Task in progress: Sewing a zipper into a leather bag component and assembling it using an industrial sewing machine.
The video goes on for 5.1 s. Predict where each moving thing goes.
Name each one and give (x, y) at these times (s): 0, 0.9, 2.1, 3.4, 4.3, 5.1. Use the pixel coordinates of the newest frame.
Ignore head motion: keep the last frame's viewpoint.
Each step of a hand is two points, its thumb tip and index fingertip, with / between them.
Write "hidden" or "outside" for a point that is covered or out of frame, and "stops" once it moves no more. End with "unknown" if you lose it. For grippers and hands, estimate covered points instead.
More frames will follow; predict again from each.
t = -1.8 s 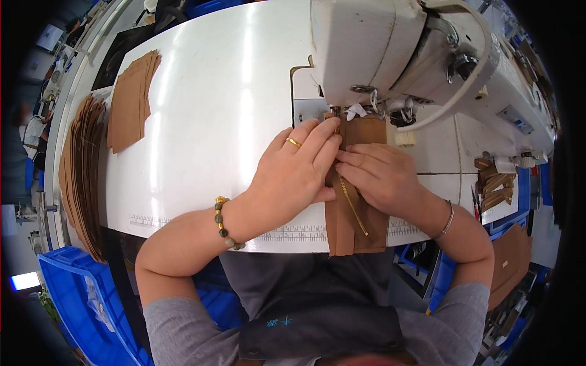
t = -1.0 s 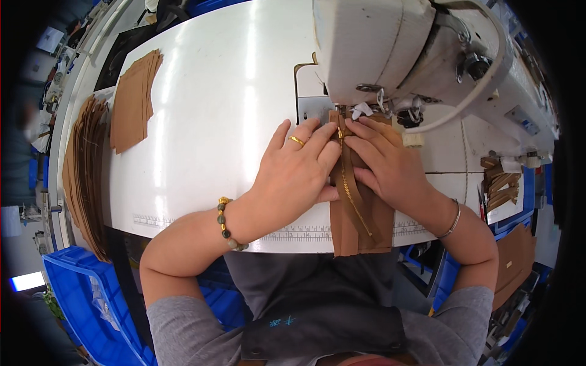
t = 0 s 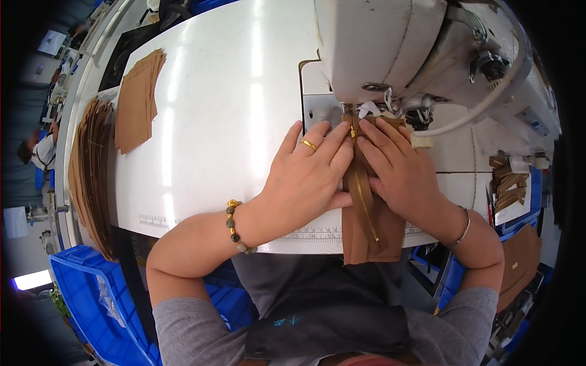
brown zipper with gold teeth: (359, 188) (360, 187) (354, 175) (352, 171) (363, 174) (340, 181)
brown fabric pocket lining: (374, 197) (376, 196) (381, 178) (372, 176) (377, 175) (378, 216)
large slotted brown leather panel: hidden hidden hidden hidden (80, 173) (296, 223)
left hand: (340, 196)/(348, 138) (339, 195)/(349, 138) (336, 193)/(356, 171) (345, 256)/(357, 226) (82, 198)/(81, 197) (328, 276)/(343, 220)
right hand: (366, 180)/(362, 139) (375, 178)/(364, 140) (358, 250)/(358, 240) (354, 196)/(346, 138) (366, 200)/(361, 133) (357, 198)/(353, 137)

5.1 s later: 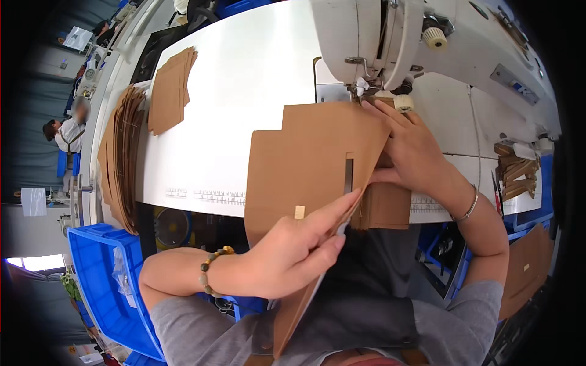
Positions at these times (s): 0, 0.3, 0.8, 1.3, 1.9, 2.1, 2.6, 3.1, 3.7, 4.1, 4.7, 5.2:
brown zipper with gold teeth: (351, 163) (351, 167) (357, 184) (371, 186) (368, 166) (370, 167) (369, 168) (367, 166) (363, 158) stops
brown fabric pocket lining: (386, 197) (401, 210) (403, 204) (408, 210) (403, 206) (406, 209) (404, 211) (404, 209) (408, 210) hidden hidden hidden
large slotted brown leather panel: (307, 188) (327, 197) (333, 206) (342, 191) (340, 187) (340, 188) (339, 189) (339, 188) (336, 175) (340, 162) stops
left hand: (334, 240)/(349, 188) (363, 234)/(392, 184) (349, 152)/(345, 110) (352, 126)/(348, 105) (346, 151)/(354, 111) (357, 159)/(364, 111) (360, 159)/(360, 112) (353, 148)/(356, 111) (345, 110)/(340, 88) (348, 125)/(344, 97) (349, 157)/(357, 120) (349, 150)/(356, 112)
right hand: (367, 180)/(362, 123) (372, 162)/(363, 128) (376, 162)/(365, 131) (367, 172)/(363, 125) (364, 176)/(365, 125) (366, 178)/(367, 127) (381, 175)/(370, 134) (377, 167)/(368, 129) (385, 165)/(370, 131) (382, 164)/(366, 127) stops

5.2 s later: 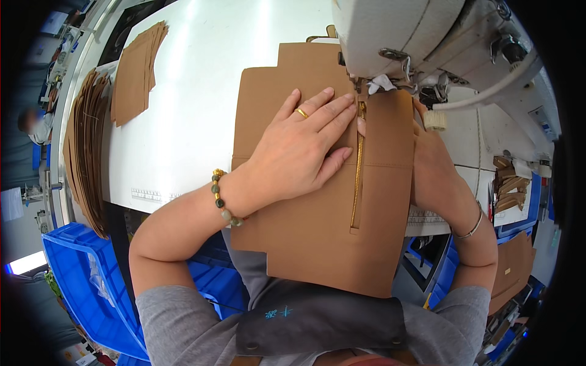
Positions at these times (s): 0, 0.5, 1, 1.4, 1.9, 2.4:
left hand: (342, 149)/(354, 106) (343, 148)/(355, 105) (344, 138)/(355, 105) (344, 131)/(355, 109) (348, 137)/(354, 109) unknown
right hand: (380, 167)/(363, 123) (379, 165)/(363, 124) (379, 165)/(365, 124) (389, 166)/(373, 129) (376, 143)/(381, 107) (370, 153)/(369, 102)

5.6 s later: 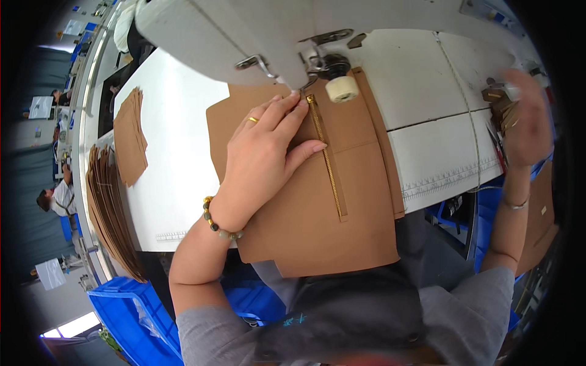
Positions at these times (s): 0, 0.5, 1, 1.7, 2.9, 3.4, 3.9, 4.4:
brown zipper with gold teeth: (327, 156) (330, 156) (326, 156) (326, 154) (327, 154) (328, 149) (322, 141) (320, 134)
brown fabric pocket lining: (386, 151) (392, 152) (392, 157) (392, 154) (395, 171) (397, 167) (394, 163) (391, 157)
large slotted brown leather panel: (300, 167) (307, 163) (303, 163) (303, 161) (303, 163) (303, 160) (299, 154) (298, 149)
left hand: (317, 144)/(303, 103) (325, 144)/(307, 103) (324, 144)/(306, 103) (322, 142)/(306, 101) (326, 159)/(315, 114) (326, 156)/(313, 110) (322, 149)/(308, 103) (322, 143)/(307, 99)

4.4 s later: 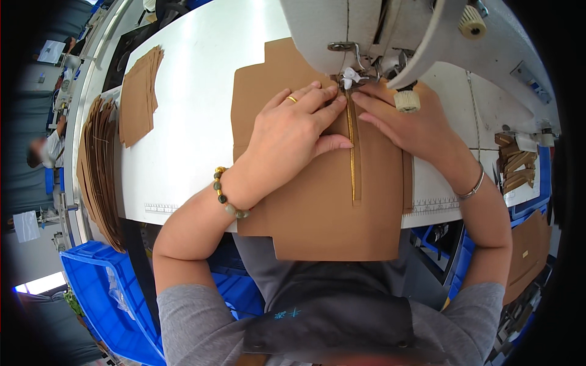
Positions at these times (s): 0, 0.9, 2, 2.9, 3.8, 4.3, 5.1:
brown fabric pocket lining: (407, 172) (386, 178) (389, 171) (408, 153) (409, 154) (410, 204) (408, 209)
left hand: (344, 145)/(340, 98) (318, 209)/(329, 182) (309, 188)/(319, 185) (335, 237)/(354, 204) (342, 226)/(347, 204) (348, 216)/(346, 149) (348, 216)/(346, 146)
right hand: (365, 119)/(356, 97) (401, 211)/(406, 203) (370, 224)/(365, 207) (376, 236)/(362, 222) (368, 228)/(365, 210) (364, 186)/(352, 137) (368, 197)/(362, 147)

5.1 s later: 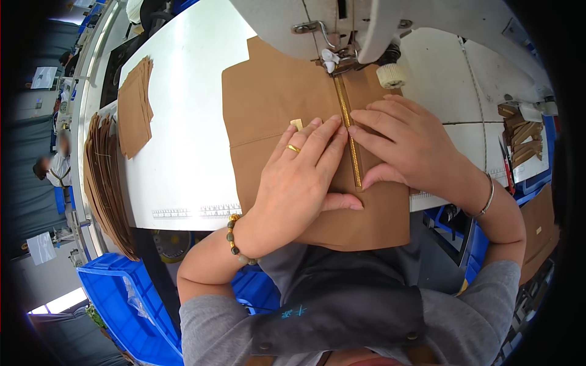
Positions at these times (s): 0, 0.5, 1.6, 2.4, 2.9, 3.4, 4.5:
brown zipper with gold teeth: (349, 126) (352, 126) (340, 87) (341, 80) (338, 80) hidden hidden
large slotted brown leather panel: (316, 131) (318, 131) (308, 89) (303, 71) (297, 64) (295, 61) (287, 54)
left hand: (353, 203)/(343, 131) (355, 201)/(346, 129) (348, 155)/(337, 108) (348, 139)/(337, 100) (349, 132)/(336, 91) (347, 134)/(333, 88) (350, 127)/(332, 82)
right hand: (372, 181)/(359, 130) (374, 181)/(362, 129) (367, 149)/(359, 122) (361, 128)/(353, 101) (361, 121)/(351, 88) (386, 98)/(365, 87) (362, 110)/(347, 79)

